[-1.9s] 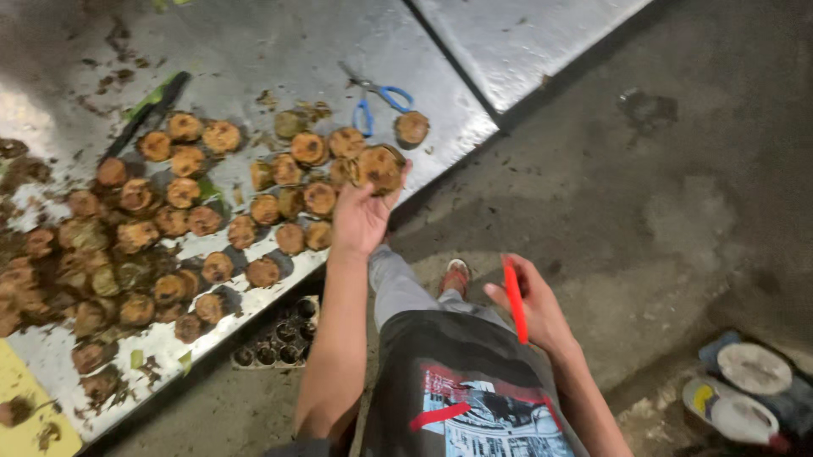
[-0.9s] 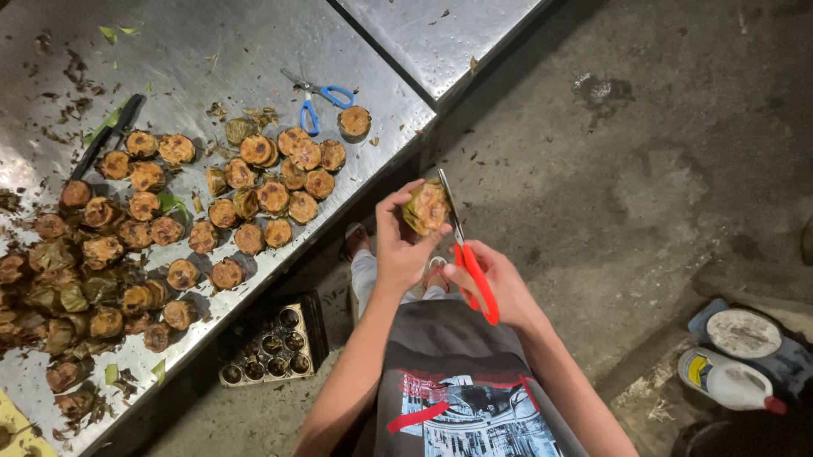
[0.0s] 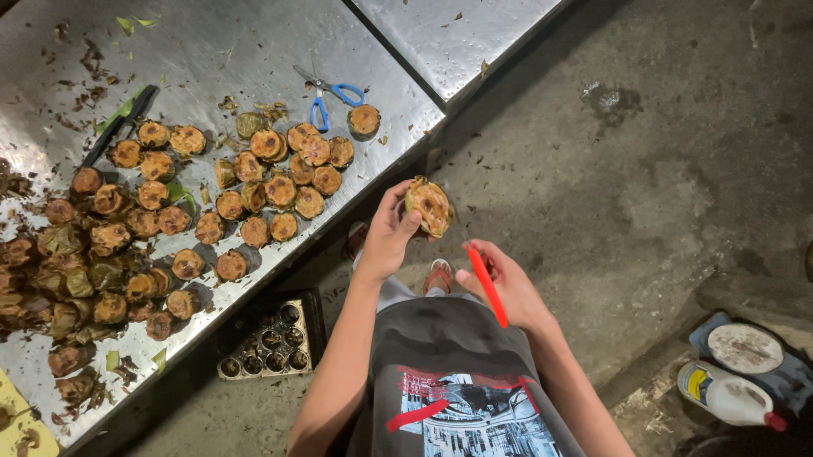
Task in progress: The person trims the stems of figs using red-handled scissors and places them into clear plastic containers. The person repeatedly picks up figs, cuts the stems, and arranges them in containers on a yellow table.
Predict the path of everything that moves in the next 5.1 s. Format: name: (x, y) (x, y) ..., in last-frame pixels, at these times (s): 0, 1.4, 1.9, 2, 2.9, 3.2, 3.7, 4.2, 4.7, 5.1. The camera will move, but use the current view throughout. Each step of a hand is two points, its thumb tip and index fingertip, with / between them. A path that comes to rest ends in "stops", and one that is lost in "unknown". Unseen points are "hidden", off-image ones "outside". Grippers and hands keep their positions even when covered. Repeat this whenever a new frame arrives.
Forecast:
red-handled scissors: (484, 279) (455, 263) (435, 244) (437, 224) (393, 120) stops
round leaf-wrapped brown piece: (428, 207) (414, 205) (361, 210) (351, 215) (221, 277) (288, 321) (315, 423) (314, 303) (247, 232) (217, 260)
left hand: (416, 214)/(417, 185) (430, 231)/(397, 205) (376, 224)/(352, 200) (352, 221)/(347, 200) (246, 256)/(217, 261) (310, 302)/(298, 304) (342, 409)/(301, 401) outside outside outside
right hand: (457, 275)/(462, 248) (440, 272)/(437, 259) (411, 257)/(413, 245) (415, 238)/(419, 227) (351, 159)/(360, 138) (346, 254)/(336, 233) (318, 401)/(321, 399) (314, 310)/(320, 291) (255, 238)/(236, 206) (193, 336)/(207, 331)

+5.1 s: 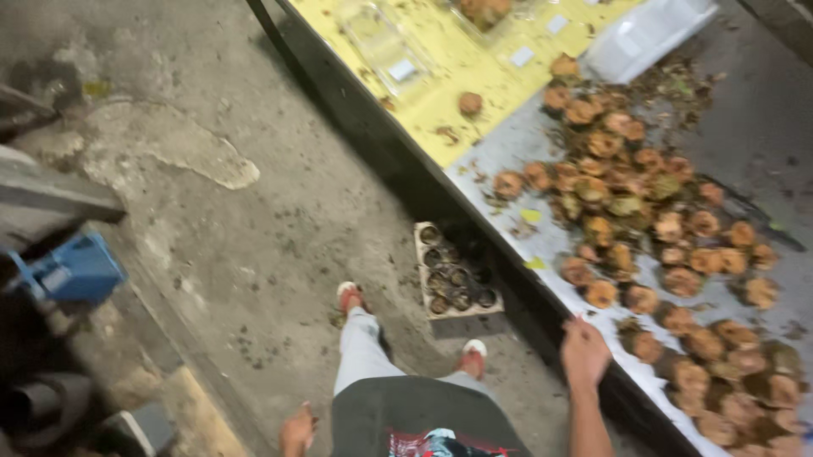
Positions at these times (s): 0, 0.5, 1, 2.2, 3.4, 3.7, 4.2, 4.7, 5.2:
round leaf-wrapped brown piece: (690, 377) (690, 377) (698, 381) (546, 335) (434, 58) (437, 63) (441, 72) stops
round leaf-wrapped brown piece: hidden hidden (672, 381) (540, 356) (432, 75) (433, 73) stops
clear plastic clamshell container: (380, 51) (380, 51) (380, 51) (380, 51) outside outside outside outside outside
left hand: (312, 392)/(322, 416) (270, 291)/(270, 295) (363, 297)/(355, 298) (303, 319)/(299, 320) outside outside outside outside outside
right hand: (579, 318)/(573, 322) (439, 313)/(451, 307) (666, 391)/(712, 396) (552, 332)/(549, 327) (421, 65)/(445, 53) outside outside outside outside

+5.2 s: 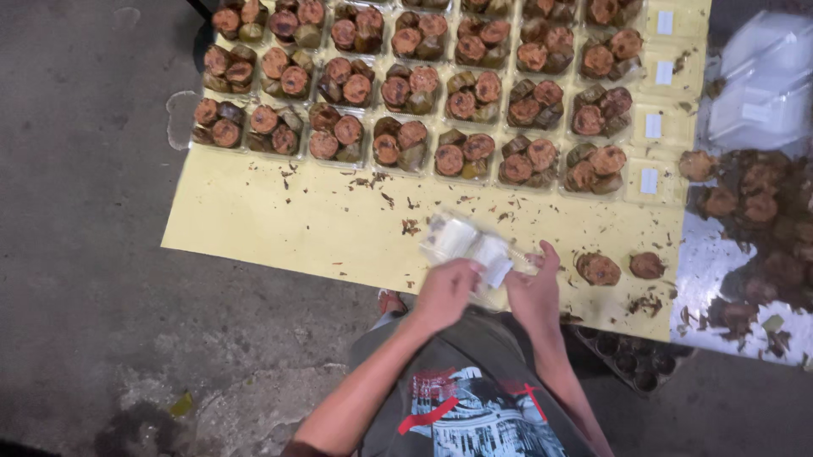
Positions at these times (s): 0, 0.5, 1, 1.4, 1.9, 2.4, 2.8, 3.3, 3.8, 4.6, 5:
clear plastic clamshell container: (473, 256) (503, 254) (506, 246) stops
clear plastic clamshell container: (469, 250) (426, 212) (429, 201) (421, 221) (276, 232) (171, 172) (232, 197) (216, 216) (247, 231) (228, 230) (218, 199)
clear plastic clamshell container: (470, 251) (426, 216) (428, 206) (424, 226) (378, 226) (358, 185) (326, 204) (314, 214) (309, 206) (295, 204) (292, 199)
left hand: (469, 265)/(477, 270) (361, 228)/(377, 230) (449, 248)/(442, 244) (432, 268)/(423, 264) (193, 238)/(204, 243) (198, 187)/(199, 193) (289, 216)/(281, 208) (215, 193)/(216, 191) (253, 202)/(260, 198) (213, 240)/(221, 222) (193, 171)/(202, 157)
right hand: (512, 274)/(547, 244) (526, 260)/(553, 241) (456, 248)/(479, 197) (438, 256)/(446, 207) (419, 210)/(417, 192) (395, 185)/(403, 173) (365, 189)/(368, 181) (348, 195)/(349, 184) (336, 179)/(332, 164) (320, 174)/(313, 157) (323, 178)/(320, 156)

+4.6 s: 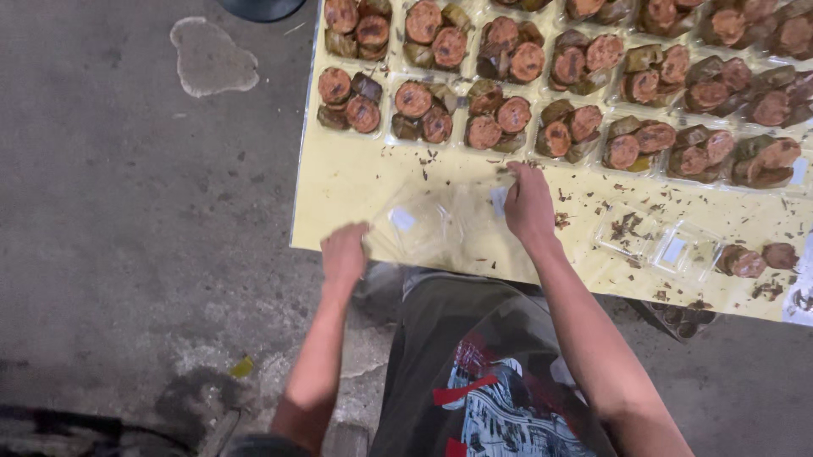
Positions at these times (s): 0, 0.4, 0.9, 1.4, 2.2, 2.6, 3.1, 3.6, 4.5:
round leaf-wrapped brown piece: (747, 263) (747, 263) (747, 263) (747, 263) (747, 263) (747, 263) (747, 263) (737, 262) (483, 190)
round leaf-wrapped brown piece: (729, 258) (729, 258) (729, 258) (729, 258) (729, 258) (729, 258) (729, 258) (721, 264) (480, 193)
clear plastic clamshell container: (657, 244) (657, 244) (657, 244) (655, 245) (535, 193) (520, 198) (511, 195) stops
clear plastic clamshell container: (379, 235) (376, 204) (371, 186) (378, 177) stops
clear plastic clamshell container: (467, 211) (451, 200) (443, 186) stops
left hand: (362, 245)/(369, 225) (351, 173)/(359, 155) (417, 230)/(407, 200) (430, 219)/(417, 191) (464, 204)/(426, 176) (459, 190)/(429, 175) (458, 201)/(422, 173) stops
right hand: (517, 185)/(512, 165) (507, 184)/(505, 159) (553, 196)/(568, 189) (650, 252)/(682, 255) (523, 205)/(554, 185) (504, 198)/(536, 167) (556, 203)/(583, 185) (714, 268)/(751, 253) (483, 208)/(488, 172)

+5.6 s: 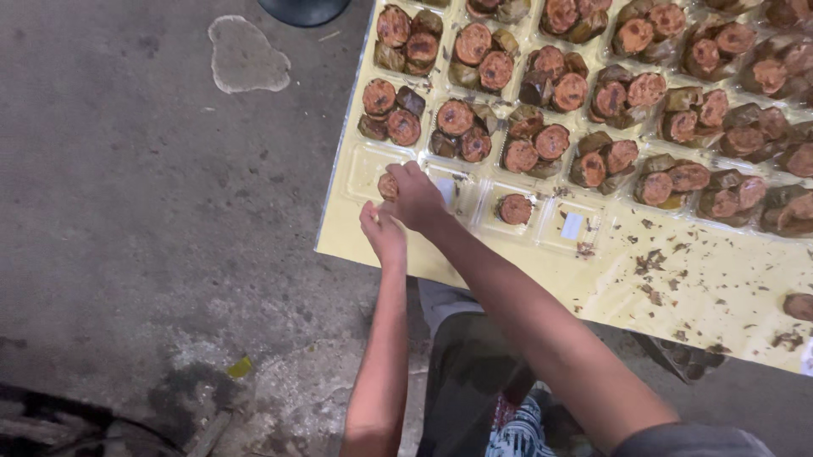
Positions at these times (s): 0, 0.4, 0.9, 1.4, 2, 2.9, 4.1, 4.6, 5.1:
round leaf-wrapped brown piece: (390, 185) (371, 164) stops
left hand: (380, 207)/(369, 203) (383, 207)/(371, 200) (373, 215)/(362, 215) (648, 282)/(644, 270) outside outside outside outside outside
right hand: (384, 209)/(391, 168) (471, 261)/(476, 237) (625, 374)/(616, 381) (696, 425)/(685, 422) outside outside outside outside outside

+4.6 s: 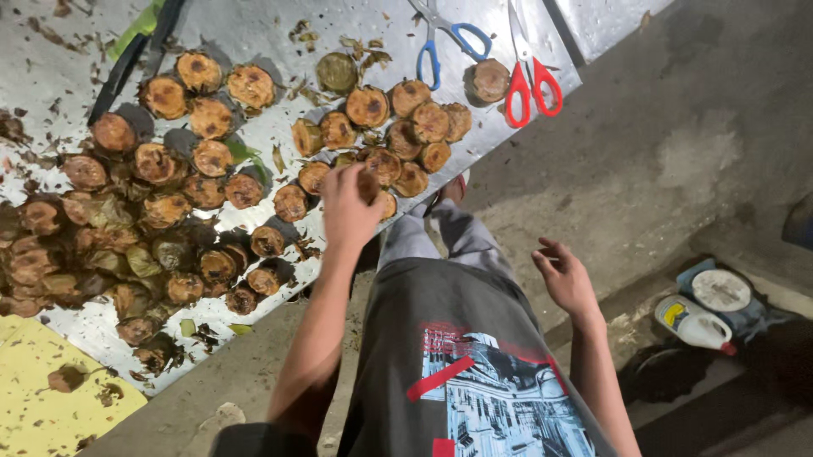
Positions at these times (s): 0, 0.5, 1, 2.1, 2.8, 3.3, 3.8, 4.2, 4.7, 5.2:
stack of leaf-wrapped brown pieces: (363, 185) (373, 153) (363, 99) (385, 328) outside outside outside outside outside outside
stack of leaf-wrapped brown pieces: (431, 122) (430, 118) (501, 65) (446, 121) (430, 224) (237, 403) outside outside outside outside
left hand: (383, 192)/(365, 160) (394, 171)/(382, 136) (388, 123)/(361, 69) (403, 336)/(359, 323) outside outside outside outside outside outside
right hand: (537, 252)/(542, 237) (429, 154)/(446, 105) (483, 82)/(505, 43) (454, 149)/(436, 107) (396, 260)/(403, 224) (229, 430)/(216, 413) outside outside outside outside

